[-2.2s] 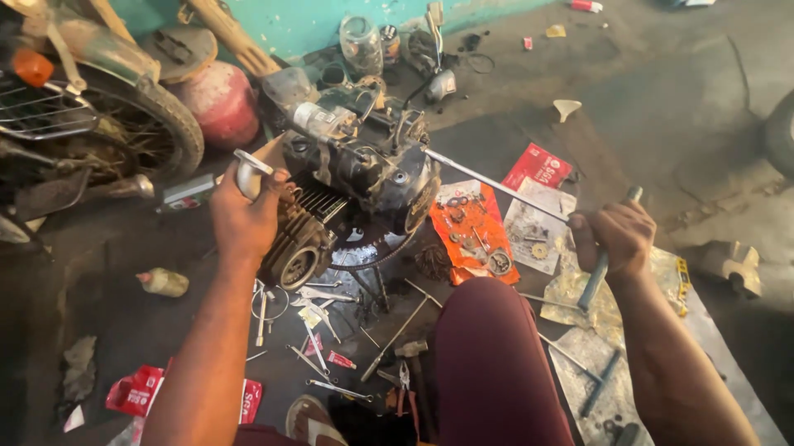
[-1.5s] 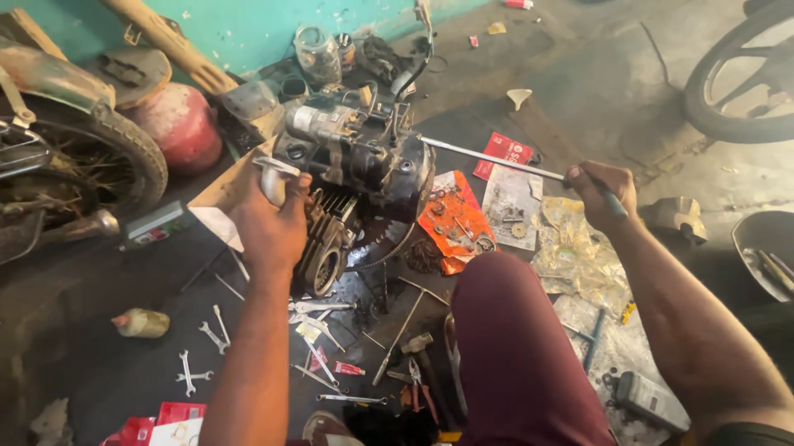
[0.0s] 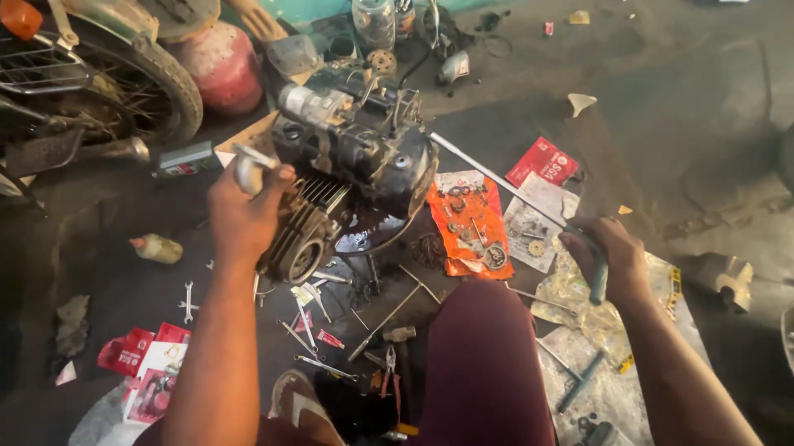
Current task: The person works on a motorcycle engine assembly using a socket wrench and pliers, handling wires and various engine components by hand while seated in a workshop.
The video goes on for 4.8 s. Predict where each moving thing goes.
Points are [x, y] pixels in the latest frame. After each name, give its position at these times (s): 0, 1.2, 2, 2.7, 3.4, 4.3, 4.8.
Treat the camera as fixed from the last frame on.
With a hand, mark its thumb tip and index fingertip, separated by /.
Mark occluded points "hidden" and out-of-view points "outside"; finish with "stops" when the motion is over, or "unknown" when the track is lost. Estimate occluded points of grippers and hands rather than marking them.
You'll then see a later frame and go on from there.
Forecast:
T-handle socket wrench: [533, 204] [543, 203] [497, 272] [502, 261] [505, 258] [501, 252] [503, 236]
motorcycle engine: [347, 167] [351, 172] [338, 165] [341, 178] [338, 158] [341, 158] [331, 161]
left hand: [290, 168]/[275, 165] [272, 190]/[275, 184] [279, 164]/[279, 162] [283, 158]/[283, 162] [280, 157]/[282, 156] [270, 155]/[269, 148] [272, 154]/[274, 153]
right hand: [564, 240]/[574, 223] [581, 224]/[593, 222] [540, 301]/[551, 294] [538, 290]/[545, 283] [538, 279]/[535, 269] [534, 264]/[536, 267] [532, 253]/[531, 251]

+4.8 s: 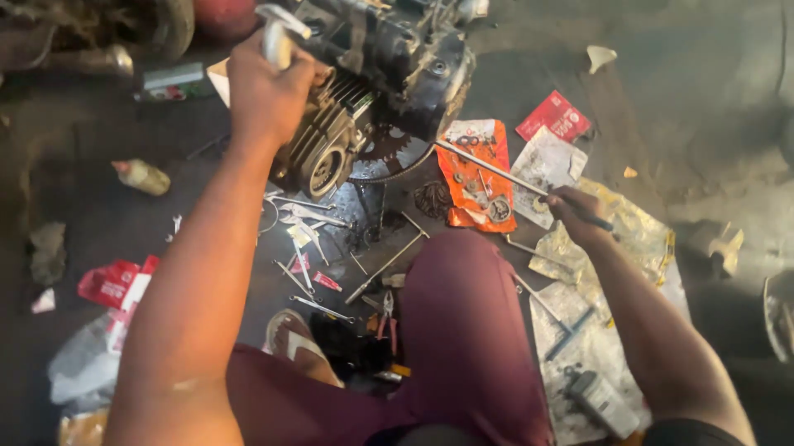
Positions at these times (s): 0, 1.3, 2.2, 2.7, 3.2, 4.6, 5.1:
T-handle socket wrench: [521, 182] [517, 195] [525, 170] [545, 188] [515, 160] [516, 168] [517, 159]
motorcycle engine: [370, 72] [358, 77] [366, 74] [362, 69] [360, 68] [351, 66] [362, 64]
left hand: [307, 58]/[308, 56] [297, 62]/[302, 61] [307, 55]/[309, 49] [305, 56]/[296, 56] stops
right hand: [550, 199]/[548, 199] [558, 210]/[554, 212] [563, 189]/[562, 189] [587, 230]/[594, 215] [555, 193]/[559, 178] [558, 189]/[561, 187] [579, 177]/[577, 188]

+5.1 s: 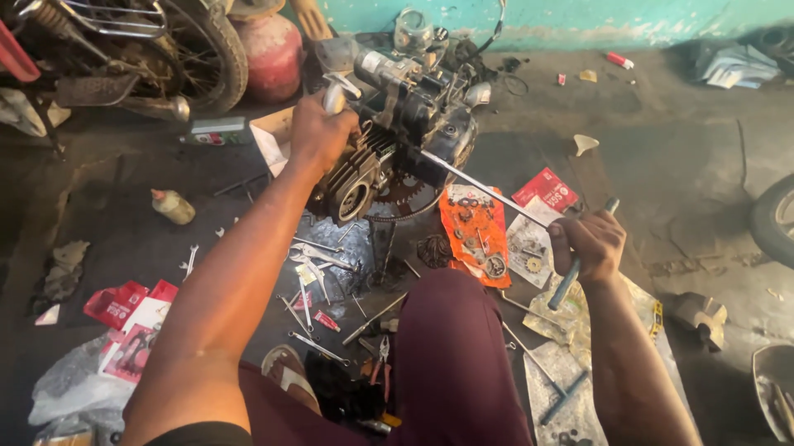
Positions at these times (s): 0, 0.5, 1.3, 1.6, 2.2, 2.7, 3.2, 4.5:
T-handle socket wrench: [511, 204] [514, 200] [522, 195] [518, 208] [510, 204] [510, 204] [502, 206] [535, 161]
right hand: [560, 221]/[558, 229] [559, 215]/[560, 224] [557, 231]/[566, 219] [555, 237]/[562, 227] [554, 226]/[554, 224] [569, 219]/[565, 229] [543, 239]/[552, 233] [567, 190]/[583, 178]

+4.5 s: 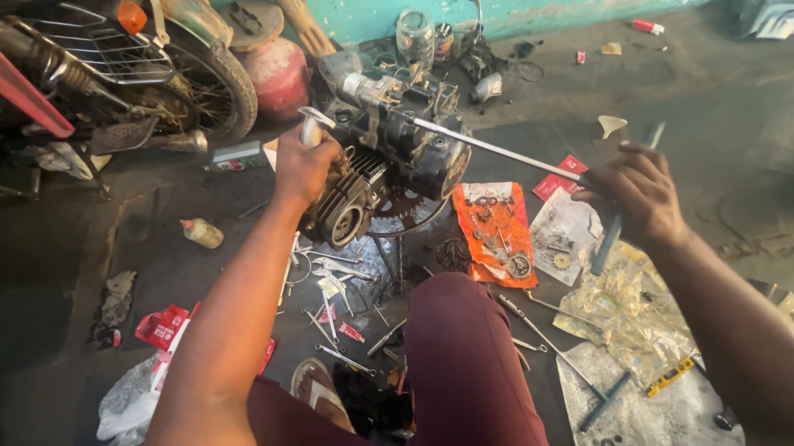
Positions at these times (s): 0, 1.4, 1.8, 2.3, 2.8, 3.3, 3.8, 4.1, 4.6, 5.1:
T-handle socket wrench: [533, 162] [556, 195] [553, 190] [558, 188] [571, 209] [533, 279] [538, 274] [539, 274] [529, 264] [514, 269]
motorcycle engine: [382, 151] [385, 159] [386, 159] [389, 157] [394, 155] [397, 170] [404, 166] [402, 163] [391, 158] [385, 164]
left hand: [335, 145]/[334, 148] [312, 159]/[316, 157] [308, 162]/[312, 157] [308, 163]/[313, 156] [302, 161]/[302, 153] [309, 164]/[308, 153] [316, 157]/[317, 147] [314, 159]/[316, 150] [318, 155]/[320, 150] [318, 159]/[321, 156]
right hand: [573, 191]/[589, 176] [591, 228]/[606, 225] [593, 220]/[607, 213] [594, 214]/[609, 211] [615, 242]/[627, 239] [568, 296]/[576, 290] [572, 297]/[584, 293] [574, 295]/[584, 290] [563, 291]/[566, 276] [547, 299]/[555, 295]

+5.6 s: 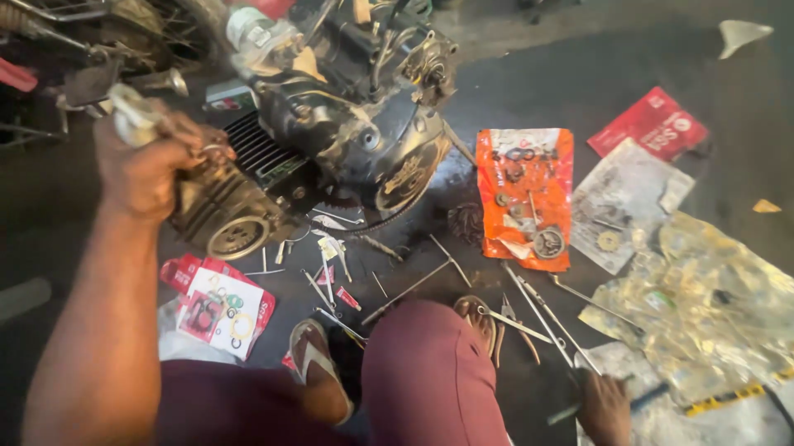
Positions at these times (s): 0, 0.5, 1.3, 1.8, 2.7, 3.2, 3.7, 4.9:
T-handle socket wrench: [558, 328] [550, 347] [565, 305] [588, 236] hidden hidden hidden hidden
motorcycle engine: [316, 130] [303, 152] [315, 158] stops
thin yellow wire: hidden [378, 116] [380, 164] [391, 171] hidden hidden hidden hidden
left hand: [180, 150]/[176, 137] [122, 208]/[123, 207] [61, 252]/[37, 211] unknown
right hand: [573, 387]/[579, 378] [567, 384]/[570, 376] [430, 131]/[447, 99] [438, 137]/[449, 130] [414, 139]/[438, 136] [403, 151]/[426, 144] [394, 139]/[406, 117] [427, 148]/[435, 116]

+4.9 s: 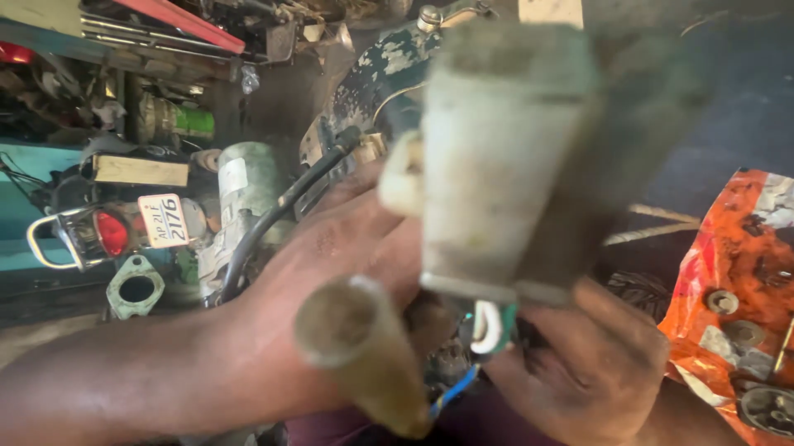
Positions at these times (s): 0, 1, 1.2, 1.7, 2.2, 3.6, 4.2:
left hand: [449, 314]/[479, 236] [446, 281]/[502, 173] [446, 282]/[529, 137] [444, 281]/[542, 132] [445, 284]/[551, 133] [451, 291]/[550, 136] [439, 282]/[517, 130]
right hand: [495, 319]/[513, 290] [488, 297]/[484, 273] [488, 293]/[485, 273] [489, 293]/[487, 280] [485, 300]/[488, 279] [479, 283]/[492, 256] [474, 283]/[513, 296]

